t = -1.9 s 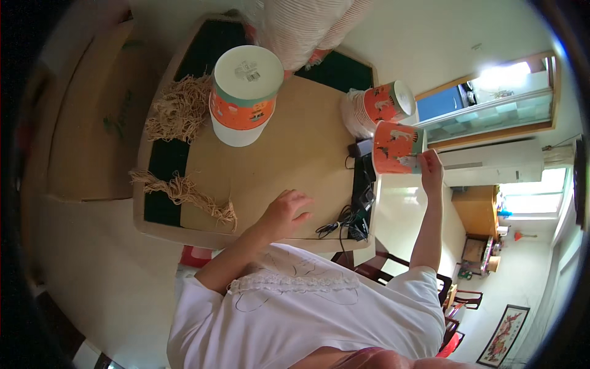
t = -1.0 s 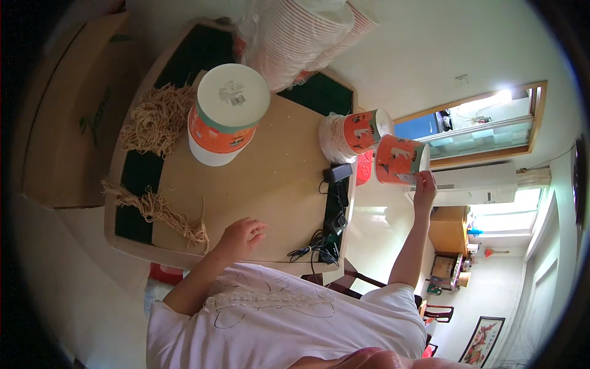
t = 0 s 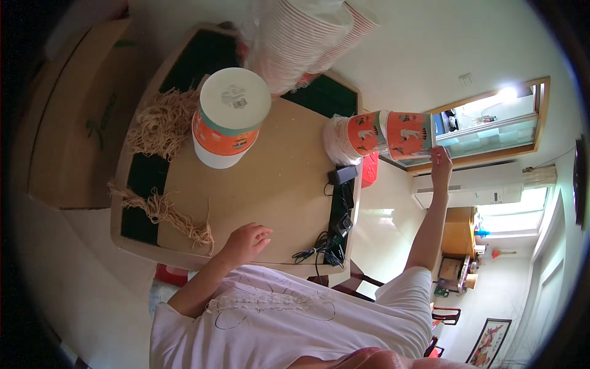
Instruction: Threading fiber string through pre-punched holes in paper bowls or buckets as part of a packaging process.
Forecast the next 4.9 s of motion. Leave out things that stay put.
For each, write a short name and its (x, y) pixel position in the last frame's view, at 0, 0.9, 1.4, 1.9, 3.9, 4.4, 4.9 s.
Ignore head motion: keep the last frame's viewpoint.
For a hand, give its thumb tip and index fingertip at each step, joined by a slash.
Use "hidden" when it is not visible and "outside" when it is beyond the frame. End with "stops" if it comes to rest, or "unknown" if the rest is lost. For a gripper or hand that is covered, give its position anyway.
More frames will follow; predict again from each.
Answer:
orange and green printed paper bucket: (409, 135) (397, 110) (428, 146) (420, 143) (373, 131) stops
left hand: (268, 243)/(269, 234) (268, 245)/(269, 236) (267, 246)/(268, 238) (265, 245)/(267, 237) outside outside outside
right hand: (432, 151)/(433, 149) (422, 130)/(423, 129) (450, 168)/(450, 167) (436, 169)/(437, 168) (344, 166)/(343, 156) (300, 285)/(298, 287) (358, 363)/(360, 355)

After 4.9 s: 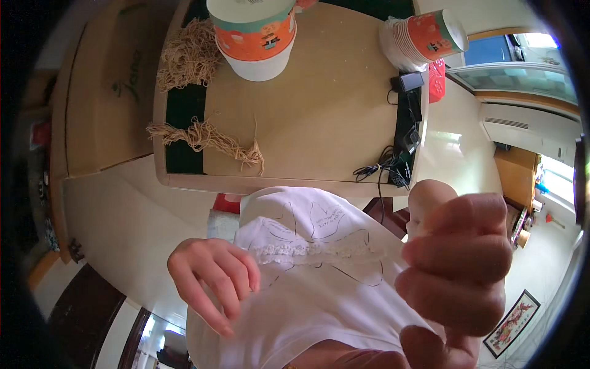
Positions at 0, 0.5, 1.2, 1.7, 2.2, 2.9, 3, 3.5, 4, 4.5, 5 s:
orange and green printed paper bucket: (253, 22) (253, 22) (253, 22) (253, 22) (253, 22) (253, 22) (253, 22) (260, 1) outside (294, 97) (321, 126)
left hand: (223, 323)/(228, 333) (232, 319)/(235, 327) (233, 317)/(237, 315) (227, 289)/(231, 282) (216, 247)/(221, 229) (228, 78)/(193, 43) (235, 69)/(194, 30) (249, 41)/(210, 1) (244, 36)/outside (274, 133)/(247, 91) (258, 137)/(257, 137)
right hand: (393, 361)/outside (457, 311)/(451, 273) (414, 367)/(422, 361) (398, 302)/(410, 272) (346, 224)/(370, 175) (348, 47)/(346, 33) (316, 50)/(317, 21) (291, 43)/(304, 3) (298, 36)/outside (356, 181)/(369, 98) (347, 114)/(344, 106)

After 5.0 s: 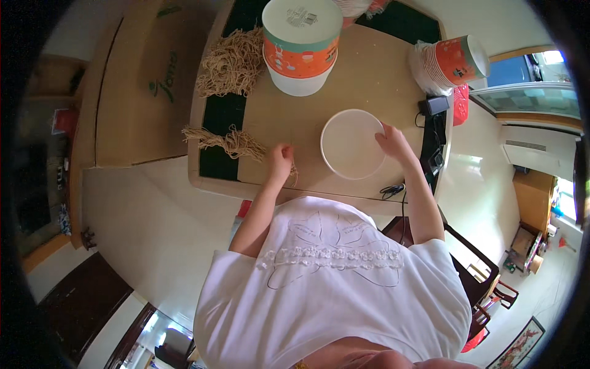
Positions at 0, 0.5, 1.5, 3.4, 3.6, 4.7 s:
single tan fiber string: hidden hidden (289, 121) (338, 152) (336, 158) (334, 169)
left hand: (293, 149)/(291, 149) (284, 135)/(282, 136) (273, 154)/(276, 150) (331, 151)/(333, 147) (324, 147)/(331, 160) (333, 172)/(328, 172)
right hand: (378, 134)/(375, 125) (406, 147)/(403, 139) (297, 128)/(285, 129) (346, 158)/(350, 156) (346, 161)/(349, 158) (339, 173)/(339, 168)

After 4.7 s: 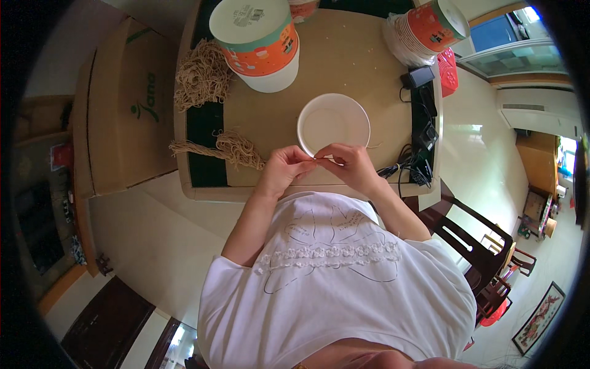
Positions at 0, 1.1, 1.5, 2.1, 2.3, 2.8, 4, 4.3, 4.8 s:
orange and green printed paper bucket: (334, 128) (322, 128) (313, 134) (299, 133) (295, 134) (304, 128) (304, 126) (305, 126) (309, 126)
single tan fiber string: (315, 160) (331, 132) (324, 139) (323, 137) (326, 137) (361, 128) (342, 137) stops
left hand: (316, 163)/(311, 163) (308, 126)/(316, 127) (310, 133)/(321, 127) (321, 140)/(327, 128) (320, 139)/(324, 134) (330, 138)/(329, 138) (336, 137)/(337, 131) (336, 131)/(333, 133) (337, 134)/(336, 144)
right hand: (321, 163)/(320, 158) (332, 138)/(334, 133) (328, 143)/(331, 138) (328, 140)/(331, 135) (330, 139)/(331, 134) (383, 126)/(379, 117) (346, 141)/(345, 137) (352, 138)/(351, 135) (342, 139)/(346, 136)

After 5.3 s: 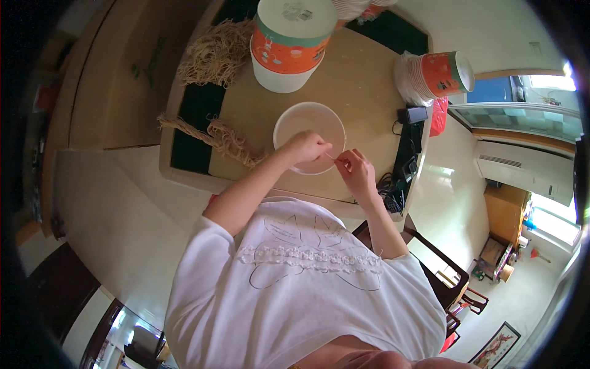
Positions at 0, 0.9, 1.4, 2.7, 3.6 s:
orange and green printed paper bucket: (309, 137) (312, 140) (315, 150) (313, 153) (310, 153)
single tan fiber string: (331, 156) (332, 163) (332, 167) (338, 170) (338, 167)
left hand: (326, 147)/(316, 155) (325, 160)/(325, 169) (334, 164)/(332, 168) (336, 168)/(334, 170) (335, 170)/(332, 168)
right hand: (337, 162)/(341, 161) (337, 165)/(339, 163) (336, 171)/(341, 170) (341, 177)/(343, 173) (345, 169)/(344, 167)

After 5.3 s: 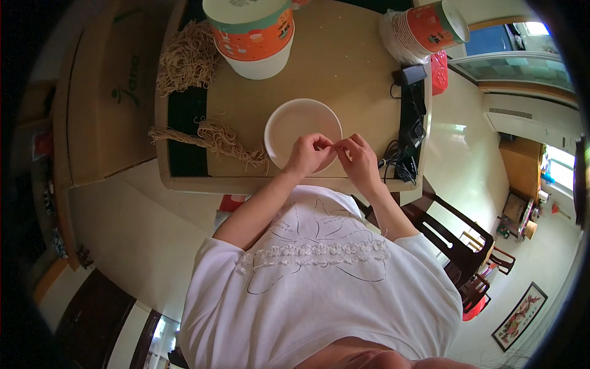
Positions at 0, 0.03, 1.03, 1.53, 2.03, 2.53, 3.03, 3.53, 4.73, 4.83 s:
orange and green printed paper bucket: (303, 135) (303, 135) (304, 136) (303, 137) (305, 142) (301, 146) (302, 148) (300, 148) (300, 143) (300, 142)
single tan fiber string: (334, 146) (334, 146) (336, 146) (336, 150) (335, 157) (337, 163) (337, 168) (336, 156) (331, 152) (332, 153)
left hand: (332, 147)/(329, 146) (332, 147)/(329, 146) (332, 148)/(329, 146) (332, 147)/(330, 146) (332, 150)/(331, 159) (332, 154)/(333, 158) (333, 159)/(333, 163) (331, 157)/(328, 154) stops
right hand: (339, 151)/(339, 149) (339, 151)/(339, 149) (343, 150)/(343, 143) (341, 153)/(343, 150) (341, 160)/(342, 157) (342, 168)/(343, 165) (342, 175)/(345, 172) (344, 159)/(345, 156) (336, 158)/(335, 152) (336, 158)/(336, 153)

